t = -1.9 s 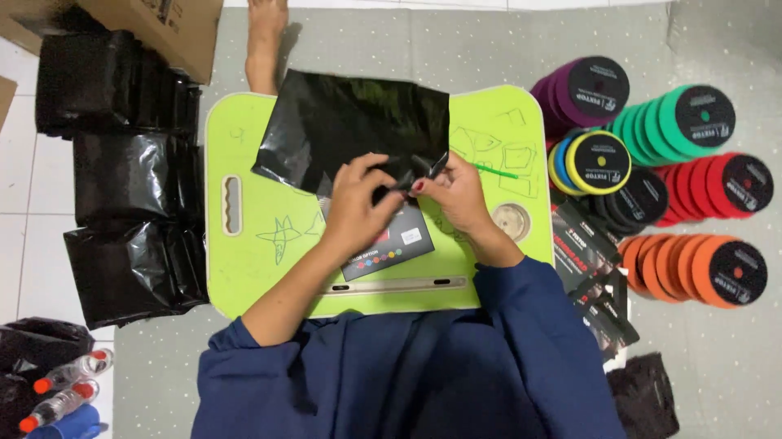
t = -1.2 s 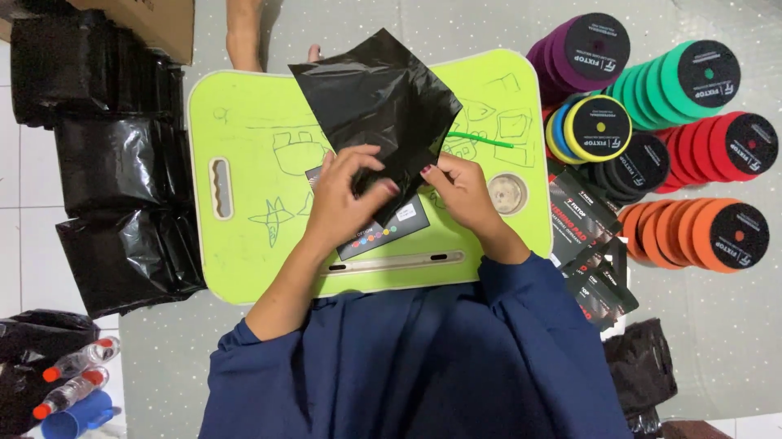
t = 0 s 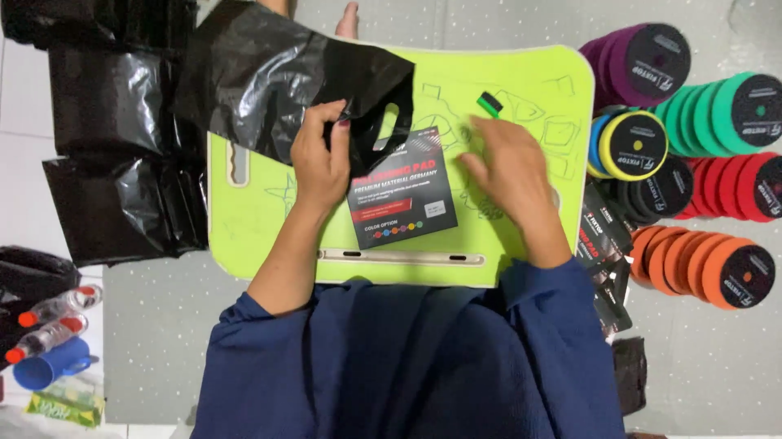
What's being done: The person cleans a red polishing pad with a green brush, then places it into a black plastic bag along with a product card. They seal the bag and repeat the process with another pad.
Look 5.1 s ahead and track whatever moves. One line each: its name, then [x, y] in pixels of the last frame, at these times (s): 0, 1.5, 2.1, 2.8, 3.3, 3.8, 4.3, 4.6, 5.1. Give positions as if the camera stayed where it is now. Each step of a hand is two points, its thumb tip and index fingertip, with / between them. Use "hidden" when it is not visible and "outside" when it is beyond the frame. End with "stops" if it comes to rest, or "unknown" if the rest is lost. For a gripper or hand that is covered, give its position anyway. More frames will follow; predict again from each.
black plastic bag: [293, 88] [321, 98] [319, 85] [318, 85] [325, 92] [328, 83] [328, 88] [367, 80] [429, 89]
polishing pad package with product card: [401, 189] [463, 164] [451, 189] [434, 207] [443, 216] [437, 222] [439, 225] [456, 213] [467, 206]
green brush: [499, 119] [495, 99] stops
left hand: [341, 119]/[343, 120] [383, 143]/[380, 145] [405, 163]/[392, 154] [396, 139]/[396, 139] [409, 157]/[407, 155] [412, 154]/[411, 155] [417, 159]/[413, 158] [422, 158]/[416, 163] [381, 133]/[350, 113]
right hand: [464, 160]/[475, 121] [477, 214]/[541, 163] [473, 225]/[535, 185] [456, 239]/[504, 189] [458, 233]/[506, 182] [450, 242]/[492, 196] [449, 235]/[491, 184] [457, 220]/[509, 176] [473, 220]/[533, 186]

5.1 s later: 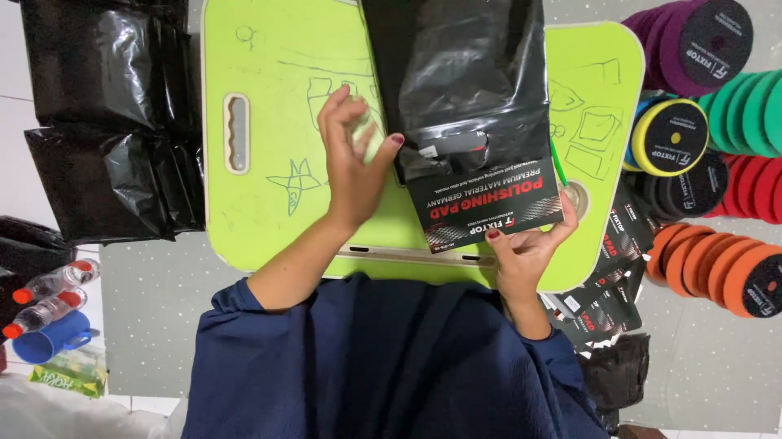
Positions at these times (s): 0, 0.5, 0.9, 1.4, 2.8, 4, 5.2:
black plastic bag: [458, 76] [452, 75] [442, 72] [450, 74] [490, 110] [637, 377] [444, 180]
left hand: [400, 133]/[364, 109] [403, 129]/[405, 122] [411, 140]/[397, 130] [411, 138]/[405, 127] [450, 189]/[441, 174] [532, 280]/[581, 272] [380, 263]/[387, 247]
right hand: [495, 234]/[566, 201] [490, 237]/[563, 211] [493, 240]/[562, 219] [489, 239]/[566, 211] [540, 182]/[567, 201] outside [556, 236]/[569, 220]

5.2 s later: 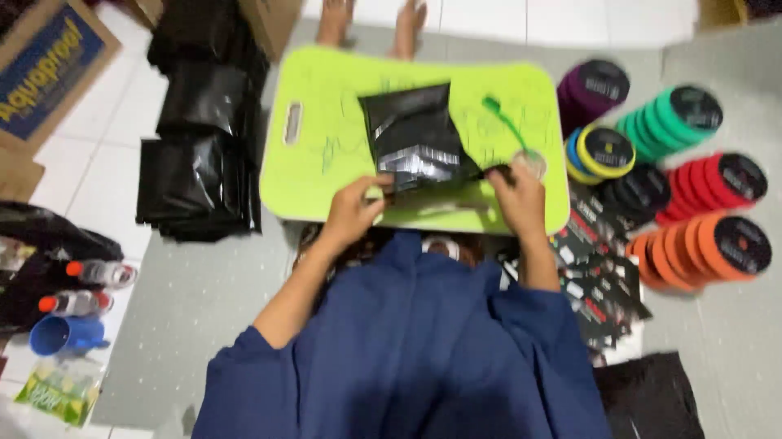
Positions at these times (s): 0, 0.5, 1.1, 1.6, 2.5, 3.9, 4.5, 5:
left hand: [387, 206]/[389, 180] [389, 203]/[392, 198] [400, 209]/[398, 205] [401, 204]/[402, 205] stops
right hand: [493, 178]/[500, 176] [435, 212]/[427, 170] [427, 211]/[409, 183] [419, 206]/[408, 183] [438, 205]/[417, 176] [464, 207]/[445, 169] [464, 204]/[447, 168] [467, 201]/[458, 168]

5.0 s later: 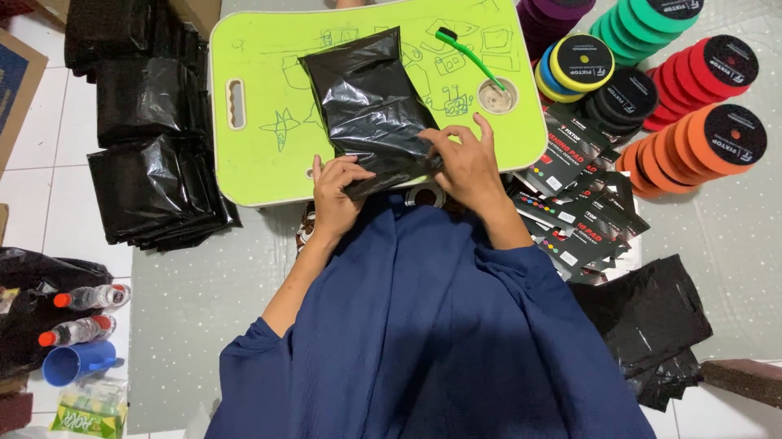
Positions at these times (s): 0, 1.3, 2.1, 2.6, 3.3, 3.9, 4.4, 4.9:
left hand: [377, 179]/[374, 177] [369, 177]/[371, 174] [376, 183]/[377, 176] [361, 174]/[361, 170] stops
right hand: [439, 165]/[423, 131] [450, 159]/[446, 130] [409, 188]/[392, 159] [389, 175]/[375, 162] [369, 171]/[368, 168] [370, 172]/[358, 160] [379, 176]/[362, 149] [384, 168]/[364, 149]

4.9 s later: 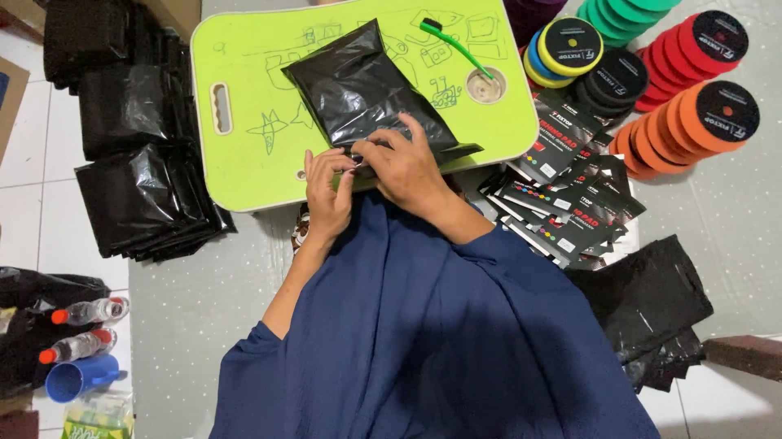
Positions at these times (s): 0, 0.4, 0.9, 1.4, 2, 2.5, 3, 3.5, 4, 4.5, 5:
black plastic bag: [364, 95] [361, 96] [346, 103] [367, 109] [361, 109] [358, 105] [358, 104] [356, 109] [361, 107] [374, 107] [362, 107]
left hand: [353, 168]/[354, 168] [327, 161]/[327, 162] [300, 157]/[299, 148] [387, 158]/[383, 152] [382, 163]/[377, 156] [382, 167]/[380, 162] [382, 169]/[380, 165] [377, 167]/[374, 162] [373, 169]/[372, 168] [368, 166]/[368, 168] [358, 165]/[355, 166]
right hand: [377, 160]/[354, 141] [439, 139]/[428, 116] [501, 114]/[506, 99] [397, 163]/[398, 98] [390, 149]/[391, 145] [383, 153]/[386, 153] [391, 164]/[386, 147] [396, 156]/[394, 152] [383, 168]/[379, 152] [385, 168]/[372, 136] [422, 165]/[409, 120]

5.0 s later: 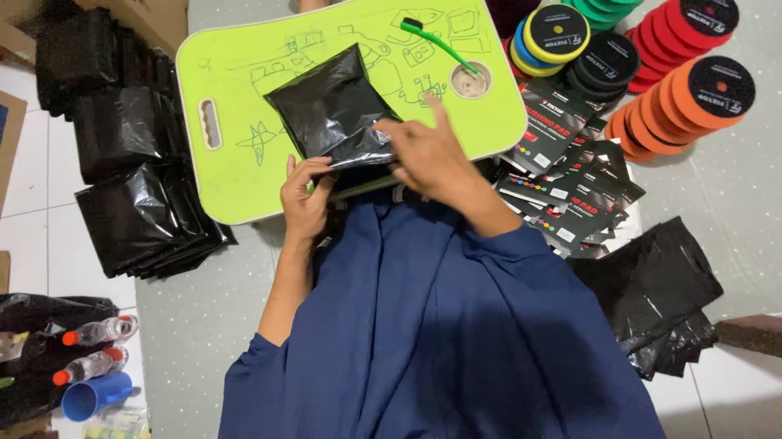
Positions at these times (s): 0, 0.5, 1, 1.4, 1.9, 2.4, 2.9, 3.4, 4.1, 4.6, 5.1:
black plastic bag: [335, 115] [349, 138] [375, 123] [355, 125] [379, 147] [382, 162] [381, 147] outside [376, 136] [378, 144] [368, 128]
left hand: [337, 173]/[334, 174] [338, 208]/[334, 184] [334, 115]/[325, 86] [299, 56]/[287, 26] [339, 183]/[349, 172] [335, 176]/[346, 170] [329, 144]/[332, 167] outside [334, 165]/[335, 166] [336, 174]/[324, 163] [369, 160]/[358, 124]
right hand: [401, 167]/[382, 124] [433, 192]/[422, 153] [434, 114]/[437, 77] [446, 68]/[429, 80] [445, 136]/[429, 133] [452, 154]/[432, 162] [434, 174]/[438, 172] outside [436, 162]/[436, 164] [430, 150]/[439, 131] [369, 143]/[362, 126]

